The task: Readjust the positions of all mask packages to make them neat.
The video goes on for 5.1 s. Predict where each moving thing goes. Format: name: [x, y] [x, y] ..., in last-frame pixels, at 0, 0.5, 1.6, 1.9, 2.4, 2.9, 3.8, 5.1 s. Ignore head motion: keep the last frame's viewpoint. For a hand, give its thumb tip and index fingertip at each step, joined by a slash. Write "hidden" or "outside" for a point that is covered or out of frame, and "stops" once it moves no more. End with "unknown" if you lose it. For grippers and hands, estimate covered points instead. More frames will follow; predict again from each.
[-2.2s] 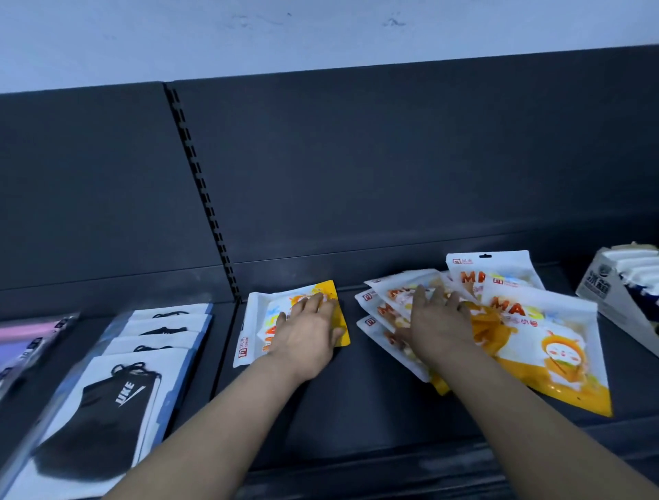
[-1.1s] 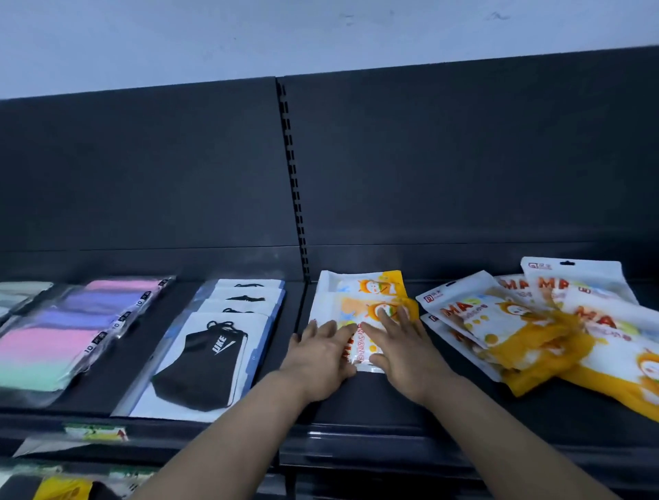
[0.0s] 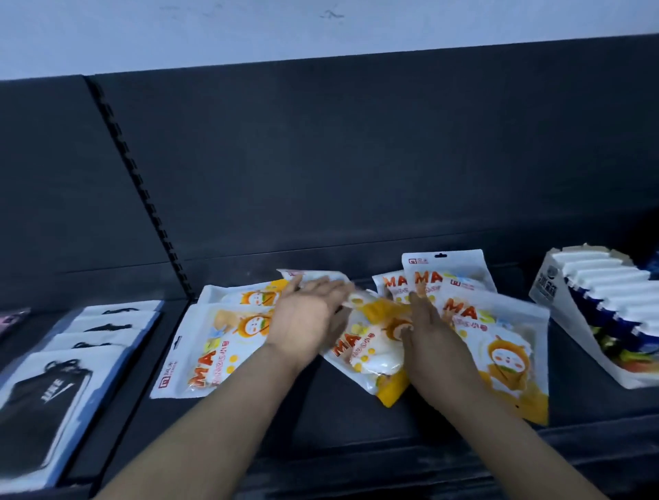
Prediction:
white and yellow mask package: [327, 296] [235, 320] hidden hidden hidden hidden hidden hidden
white and yellow mask package: [371, 345] [375, 330] [239, 376] [245, 373] [236, 379] [225, 387] [202, 393] [202, 393]
white and yellow mask package: [448, 272] [448, 272] [448, 272] [448, 272] [448, 272] [448, 272] [441, 277] [421, 299]
white and yellow mask package: [392, 285] [392, 285] [392, 285] [392, 285] [392, 285] [392, 285] [426, 308] [443, 278]
white and yellow mask package: [494, 350] [494, 350] [494, 350] [494, 350] [494, 350] [494, 350] [515, 347] [541, 332]
left hand: [335, 314]/[352, 289] [207, 365]/[233, 330] [186, 434]/[187, 363] [193, 430]/[195, 360] [199, 440]/[200, 344] [244, 393]/[245, 321] [441, 312]/[441, 274] [426, 338]/[426, 303]
right hand: [406, 329]/[413, 289] [351, 375]/[366, 317] [168, 436]/[201, 374] [212, 423]/[234, 351] [208, 429]/[237, 357] [258, 395]/[282, 347] [505, 357]/[483, 323] [483, 330]/[504, 305]

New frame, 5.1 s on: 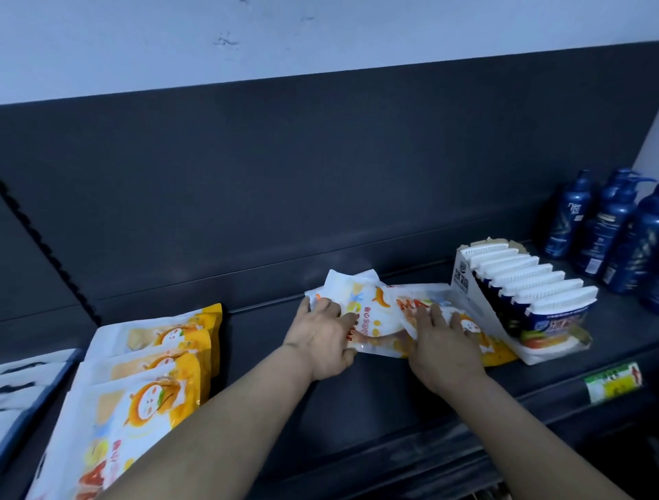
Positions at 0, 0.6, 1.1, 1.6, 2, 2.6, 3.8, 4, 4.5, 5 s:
white and yellow mask package: [355, 307] [340, 333] [277, 273] [253, 255] [249, 259] [259, 258] [304, 311] [306, 348] [303, 348] [296, 325]
white and yellow mask package: [352, 280] [352, 280] [359, 310] [307, 338] [306, 341] [307, 349] [308, 299] stops
white and yellow mask package: [453, 325] [449, 329] [449, 329] [449, 329] [449, 329] [449, 329] [445, 332] [447, 331] [441, 328] [318, 371]
left hand: [354, 346]/[354, 311] [350, 382]/[339, 330] [254, 306]/[252, 304] [211, 303]/[213, 259] [208, 303]/[214, 258] [223, 296]/[226, 255] [272, 345]/[295, 291] [324, 386]/[317, 337] [312, 362]/[324, 314] [290, 348]/[289, 315]
right hand: [404, 330]/[423, 304] [385, 318]/[386, 290] [367, 345]/[347, 316] [348, 359]/[311, 342] [307, 358]/[300, 335] [307, 345]/[311, 335] [381, 335]/[361, 330] [395, 332]/[387, 324] [433, 349]/[424, 305] [355, 418]/[313, 385]

